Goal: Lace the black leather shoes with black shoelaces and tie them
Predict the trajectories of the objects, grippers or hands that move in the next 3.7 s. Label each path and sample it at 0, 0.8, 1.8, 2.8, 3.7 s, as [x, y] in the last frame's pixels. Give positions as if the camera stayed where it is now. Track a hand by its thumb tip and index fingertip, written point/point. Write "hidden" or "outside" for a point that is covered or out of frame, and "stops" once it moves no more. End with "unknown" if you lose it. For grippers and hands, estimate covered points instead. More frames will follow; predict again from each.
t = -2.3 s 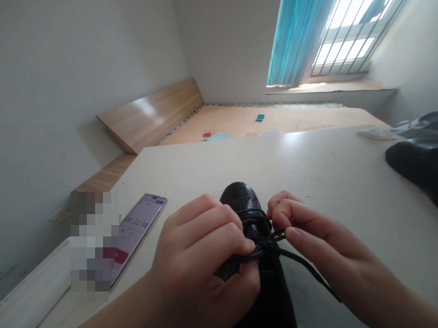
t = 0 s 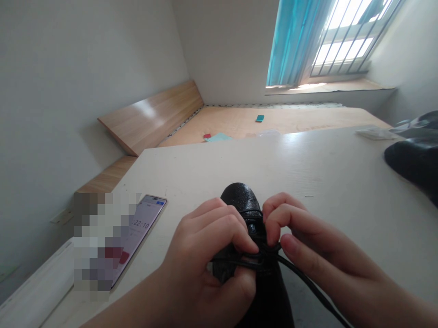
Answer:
black shoelace: [266, 254] [262, 255] [263, 242] [265, 256] [261, 253]
left hand: [236, 256]/[254, 263] [240, 255]/[248, 267] [247, 273]/[261, 300] [252, 260]/[237, 288] [240, 245]/[225, 271]
right hand: [272, 230]/[274, 256] [260, 261]/[294, 276] [258, 253]/[278, 285] [265, 244]/[290, 280] [267, 232]/[296, 268]

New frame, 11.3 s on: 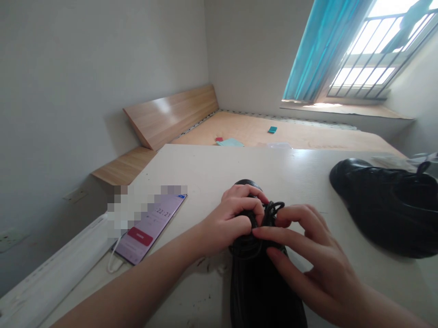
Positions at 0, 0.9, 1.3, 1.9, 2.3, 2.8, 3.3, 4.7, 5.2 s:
black leather shoe: [264, 260] [264, 247] [261, 243] [257, 240] [257, 241] [260, 242] [263, 243] stops
black shoelace: [268, 219] [270, 226] [267, 219] [267, 215] [265, 216] [268, 216] [272, 220] [272, 217] [279, 216]
left hand: [251, 226]/[256, 229] [260, 221]/[256, 231] [256, 215]/[256, 230] [260, 222]/[258, 226] [257, 232]/[256, 229] [259, 228]/[259, 226] [267, 230]/[257, 228] [266, 223]/[257, 229] [265, 219]/[253, 229]
right hand: [273, 241]/[256, 231] [308, 222]/[298, 246] [280, 238]/[265, 237] [273, 241]/[262, 246] [272, 241]/[258, 243] [273, 239]/[261, 244] [312, 209]/[302, 227] [282, 213]/[305, 246] [319, 181]/[315, 192]

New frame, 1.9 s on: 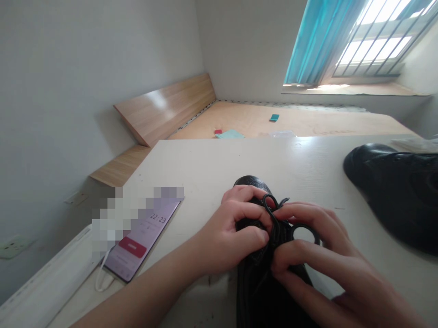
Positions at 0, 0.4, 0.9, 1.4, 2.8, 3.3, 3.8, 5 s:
black leather shoe: [267, 260] [267, 261] [271, 265] [275, 265] [277, 270] stops
black shoelace: [277, 223] [274, 224] [278, 224] [285, 232] [283, 225] [292, 224] [283, 229] [270, 219]
left hand: [270, 237]/[267, 242] [267, 251]/[264, 246] [269, 245]/[268, 242] [280, 248]/[266, 244] [278, 238]/[266, 245] [276, 232]/[261, 245] [279, 233]/[266, 249] [230, 164]/[228, 224]
right hand: [287, 258]/[273, 268] [286, 258]/[269, 265] [289, 258]/[273, 268] [355, 229]/[337, 255] [299, 225]/[332, 268] [358, 183]/[348, 196] [286, 237]/[273, 230] [283, 248]/[281, 239]

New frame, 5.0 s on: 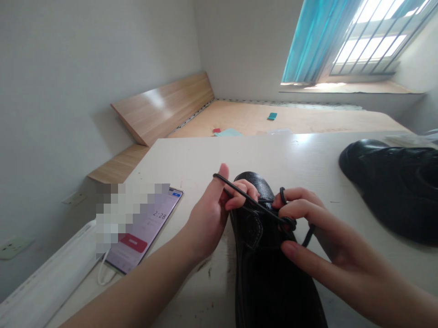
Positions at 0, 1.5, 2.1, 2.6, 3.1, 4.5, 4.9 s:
black shoelace: [267, 210] [266, 202] [268, 206] [271, 204] [273, 207] [277, 206] [276, 205]
left hand: [228, 156]/[226, 214] [207, 156]/[237, 194] [224, 160]/[261, 168] [262, 197]/[277, 189] [266, 213]/[277, 195] [270, 218]/[267, 221] [263, 203]/[264, 211]
right hand: [279, 236]/[277, 226] [304, 211]/[307, 240] [300, 208]/[299, 239] [301, 208]/[286, 210] [296, 212]/[287, 215] [289, 216]/[275, 219] [287, 218]/[273, 221]

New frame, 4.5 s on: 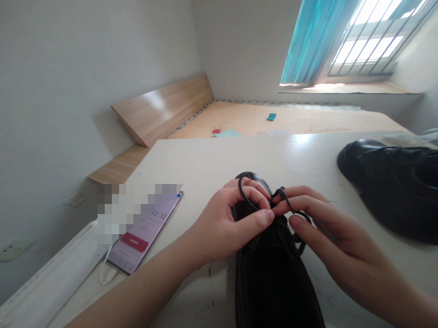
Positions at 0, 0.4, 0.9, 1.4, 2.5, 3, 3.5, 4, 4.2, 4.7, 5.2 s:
left hand: [268, 216]/[266, 219] [261, 201]/[263, 209] [269, 218]/[264, 220] [272, 216]/[262, 224] [273, 211]/[262, 222] [273, 214]/[261, 219] [270, 214]/[262, 215] [265, 208]/[263, 218] [262, 220]/[262, 218] [262, 202]/[265, 214] [264, 205]/[264, 220]
right hand: [287, 214]/[273, 217] [284, 216]/[271, 218] [280, 217]/[265, 214] [284, 219]/[268, 215] [282, 217]/[267, 214] [282, 221]/[268, 221] [285, 219]/[280, 220] [285, 219]/[280, 222] [284, 220]/[279, 223] stops

